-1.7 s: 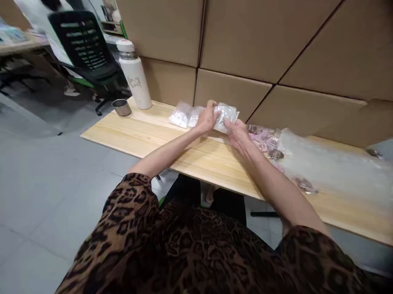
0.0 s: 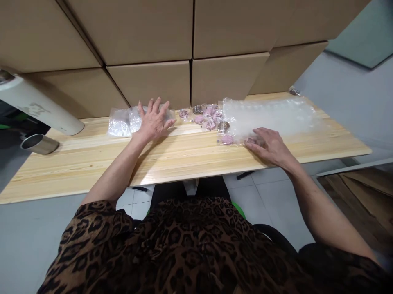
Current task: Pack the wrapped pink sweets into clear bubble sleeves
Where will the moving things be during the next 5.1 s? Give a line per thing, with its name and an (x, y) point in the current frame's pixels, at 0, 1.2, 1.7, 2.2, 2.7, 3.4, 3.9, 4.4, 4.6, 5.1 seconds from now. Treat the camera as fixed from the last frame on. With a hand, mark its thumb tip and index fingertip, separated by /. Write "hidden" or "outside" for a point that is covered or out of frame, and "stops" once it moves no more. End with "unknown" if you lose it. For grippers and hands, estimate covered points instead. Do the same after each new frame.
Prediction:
clear bubble sleeve: (270, 118) (270, 118) (268, 119) (270, 86) (203, 116) (169, 154) (161, 160) stops
wrapped pink sweet: (226, 140) hidden hidden hidden (185, 146) (129, 175) (156, 164) (182, 154) stops
wrapped pink and brown sweet: (254, 143) (254, 143) (254, 143) (254, 143) (254, 143) (261, 153) (227, 155) (191, 158) stops
wrapped pink sweet: hidden hidden hidden hidden hidden hidden (208, 126) (208, 126) (208, 126) (222, 127)
left hand: (176, 119)/(170, 103) (219, 146)/(221, 141) (215, 145)/(217, 139) (217, 144)/(219, 133) (192, 117)/(196, 116) (133, 162)/(118, 149) (187, 169)/(181, 148) (187, 149)/(186, 149) stops
right hand: (247, 144)/(249, 134) (238, 138)/(236, 139) (254, 125)/(257, 130) (290, 81)/(282, 84) (189, 149)/(184, 149) (260, 154)/(256, 150) (223, 152)/(221, 141) (211, 147)/(205, 136) (203, 148)/(201, 142) (213, 136)/(219, 125)

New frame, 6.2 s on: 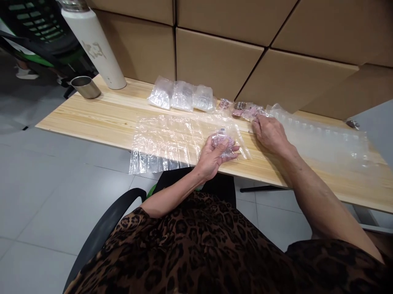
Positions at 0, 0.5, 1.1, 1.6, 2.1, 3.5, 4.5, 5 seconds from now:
clear bubble sleeve: (183, 143) (183, 143) (183, 143) (186, 143) (220, 145) (214, 139) (223, 148) (231, 148)
wrapped pink sweet: (221, 144) (230, 148) (250, 136) (233, 141) (279, 135) (317, 164) (233, 131) (216, 128)
left hand: (232, 138)/(225, 137) (240, 150)/(234, 145) (237, 153)/(223, 135) (185, 146)/(179, 132) (236, 177)/(235, 158) (275, 166)/(275, 159) (187, 130)/(177, 129) (202, 115)/(195, 124)
right hand: (251, 123)/(249, 124) (235, 148)/(229, 149) (239, 140)/(250, 145) (229, 134)/(245, 143) (279, 129)/(278, 140) (327, 160)/(311, 163) (232, 118)/(235, 127) (213, 118)/(224, 127)

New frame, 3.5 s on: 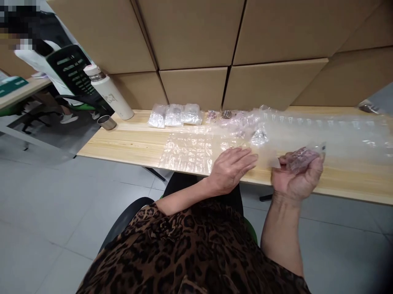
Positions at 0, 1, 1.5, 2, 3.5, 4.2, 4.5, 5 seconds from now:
clear bubble sleeve: (209, 147) (216, 154) (214, 153) (217, 150) (232, 155) (225, 153) (218, 147) (204, 133)
wrapped pink sweet: (301, 159) (211, 139) (204, 137) (208, 137) hidden hidden hidden hidden
left hand: (252, 166)/(257, 160) (179, 143)/(172, 143) (185, 129)/(180, 137) (206, 132)/(199, 127) (222, 135)/(219, 134) (218, 134)/(217, 133) (217, 131)/(216, 133) (205, 127)/(206, 122)
right hand: (308, 154)/(297, 160) (207, 129)/(214, 135) (200, 130)/(210, 136) (198, 125)/(203, 128) (221, 144)/(222, 132) (239, 133)/(246, 131) (216, 152)/(210, 147) (211, 161)/(208, 155)

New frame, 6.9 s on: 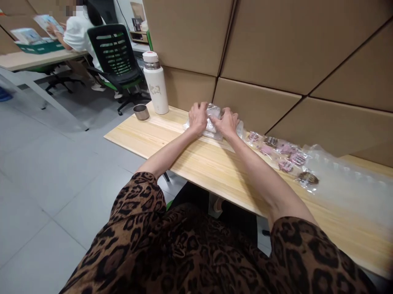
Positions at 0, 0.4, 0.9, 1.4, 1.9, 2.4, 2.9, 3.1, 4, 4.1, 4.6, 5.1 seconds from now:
clear bubble sleeve: (356, 188) (356, 188) (356, 188) (356, 188) (356, 188) (356, 188) (356, 188) (379, 194) (265, 187) (254, 181) (248, 179) (247, 184)
wrapped pink sweet: (286, 166) (286, 166) (286, 166) (286, 166) (286, 166) (287, 163) hidden hidden (216, 168) (202, 167) hidden hidden
wrapped pink sweet: hidden hidden (294, 155) (294, 155) (294, 155) (294, 155) (294, 155) (294, 155) (294, 155) (294, 155) (293, 157) (305, 159)
left hand: (207, 111)/(210, 105) (218, 120)/(217, 113) (218, 120)/(212, 115) (225, 116)/(215, 110) (247, 135)/(243, 116) (294, 194)/(300, 178) (289, 187)/(286, 175) (288, 187)/(285, 175) (227, 163)/(229, 157) (213, 158)/(214, 148) (233, 197)/(240, 181) (236, 196)/(241, 182)
right hand: (211, 117)/(219, 114) (229, 118)/(228, 114) (334, 166)/(332, 165) (320, 200)/(318, 191) (319, 194)/(318, 190) (320, 187)/(308, 179) (304, 169)/(306, 171) (313, 172)/(305, 174) (291, 185)/(281, 173) (300, 173)/(294, 162) (293, 164)/(285, 152) (302, 162)/(301, 164)

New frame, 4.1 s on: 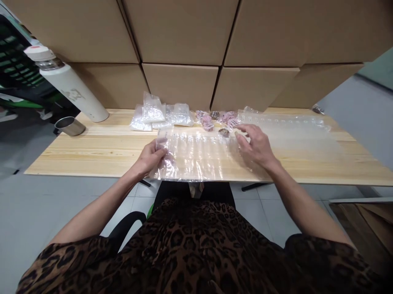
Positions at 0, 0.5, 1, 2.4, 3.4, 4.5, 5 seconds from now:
clear bubble sleeve: (206, 156) (196, 157) (187, 163) (187, 163) (187, 163) (191, 157) (181, 160)
wrapped pink sweet: (165, 162) hidden hidden (213, 148) (214, 145) (209, 144) (193, 146)
wrapped brown sweet: (223, 132) (223, 132) (223, 132) (236, 132) (217, 142) hidden hidden
wrapped pink sweet: (233, 123) (235, 124) (241, 123) (212, 141) hidden hidden hidden
left hand: (167, 150)/(167, 140) (195, 177)/(198, 160) (193, 176)/(197, 161) (215, 139)/(213, 140) (220, 144)/(215, 142) (161, 147)/(155, 144) (157, 144)/(152, 148)
right hand: (236, 136)/(231, 129) (236, 129)/(228, 123) (239, 126)/(240, 128) (228, 130)/(240, 129) (217, 143)/(219, 140) (206, 150)/(216, 147) (181, 141)/(195, 143)

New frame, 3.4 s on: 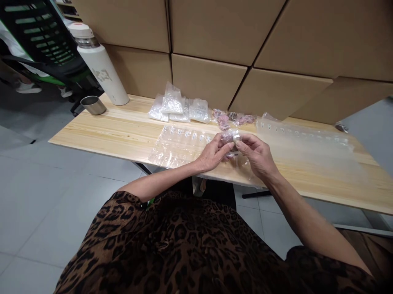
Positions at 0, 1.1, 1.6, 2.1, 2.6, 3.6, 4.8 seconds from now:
clear bubble sleeve: (200, 152) (205, 152) (197, 152) (211, 154) (203, 154) (233, 158) (235, 153)
wrapped pink sweet: (228, 145) (220, 143) (203, 143) (198, 140) hidden hidden hidden
left hand: (237, 142)/(231, 141) (175, 138)/(169, 134) (172, 135)/(167, 137) (184, 129)/(186, 131) (203, 136)/(201, 136) (224, 139)/(223, 140) (235, 132)/(230, 134)
right hand: (235, 141)/(236, 139) (220, 148)/(230, 146) (197, 135)/(210, 139) (192, 132)/(201, 136) unknown

